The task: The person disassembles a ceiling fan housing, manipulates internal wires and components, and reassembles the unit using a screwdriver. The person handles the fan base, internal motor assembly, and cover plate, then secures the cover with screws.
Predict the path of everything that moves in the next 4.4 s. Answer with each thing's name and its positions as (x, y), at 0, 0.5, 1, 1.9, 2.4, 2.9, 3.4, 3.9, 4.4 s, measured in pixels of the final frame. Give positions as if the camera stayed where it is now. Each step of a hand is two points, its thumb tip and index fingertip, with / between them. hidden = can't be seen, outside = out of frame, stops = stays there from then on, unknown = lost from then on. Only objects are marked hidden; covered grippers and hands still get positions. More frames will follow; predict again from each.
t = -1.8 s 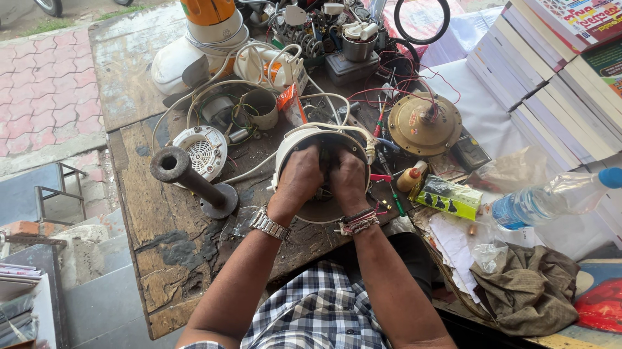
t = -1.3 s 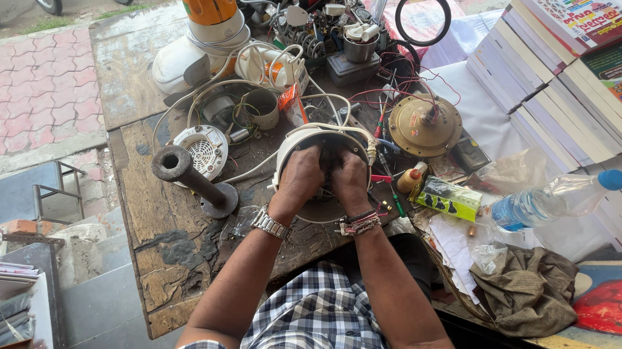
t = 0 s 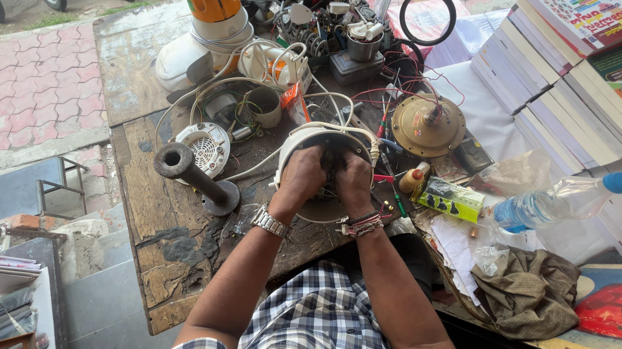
left hand: (321, 164)/(322, 158) (319, 168)/(322, 158) (320, 159)/(320, 156) (294, 153)/(296, 146) (304, 175)/(306, 173) (305, 161)/(306, 157) (305, 155)/(304, 151) stops
right hand: (340, 157)/(334, 149) (339, 161)/(332, 150) (341, 165)/(331, 150) (333, 159)/(330, 148) (329, 160)/(330, 148) (330, 162)/(321, 154) (332, 157)/(320, 143) (331, 157)/(321, 145) (319, 150)/(319, 146)

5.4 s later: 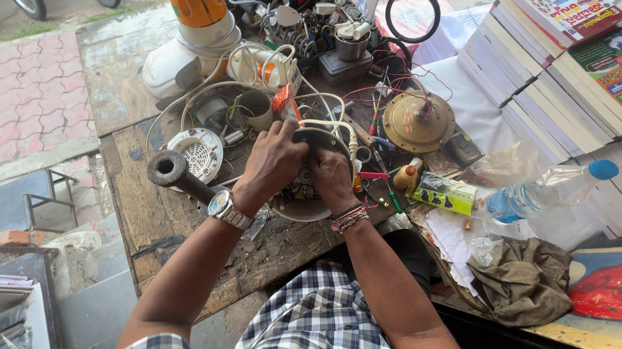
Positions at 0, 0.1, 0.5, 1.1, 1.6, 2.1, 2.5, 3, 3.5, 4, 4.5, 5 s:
right hand: (310, 154)/(311, 155) (310, 152)/(311, 157) (311, 154)/(311, 156) (321, 156)/(314, 154) stops

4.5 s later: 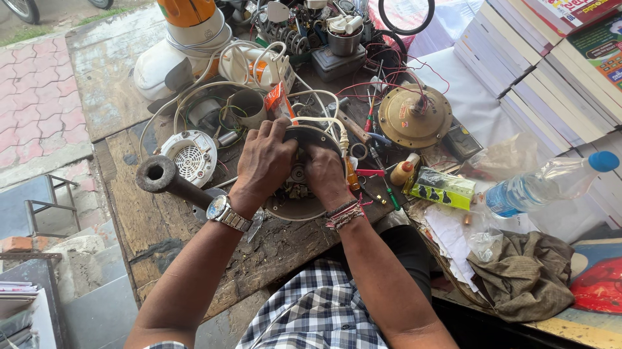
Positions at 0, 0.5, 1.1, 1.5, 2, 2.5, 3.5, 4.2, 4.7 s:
white round motor housing with cord: (302, 172) (304, 171) (304, 173) (301, 177) (303, 175) (304, 174) (287, 168) (286, 159) (300, 172)
red-handled pliers: hidden hidden hidden hidden (360, 212) (360, 212) (360, 212) (344, 184) (352, 204)
left hand: (290, 151)/(290, 148) (292, 150)/(291, 151) (290, 150)/(288, 150) (285, 157)/(287, 152) (284, 157)/(287, 149) (288, 146)/(287, 140) (279, 148)/(284, 135) (257, 134)/(256, 150) (279, 193)/(270, 175)
right hand: (311, 155)/(306, 155) (313, 156)/(306, 150) (312, 156)/(305, 146) (310, 156)/(305, 147) (299, 159)/(304, 150) (297, 161)/(301, 154) (306, 178)/(304, 163) (345, 196)/(348, 181) (357, 201)/(365, 185)

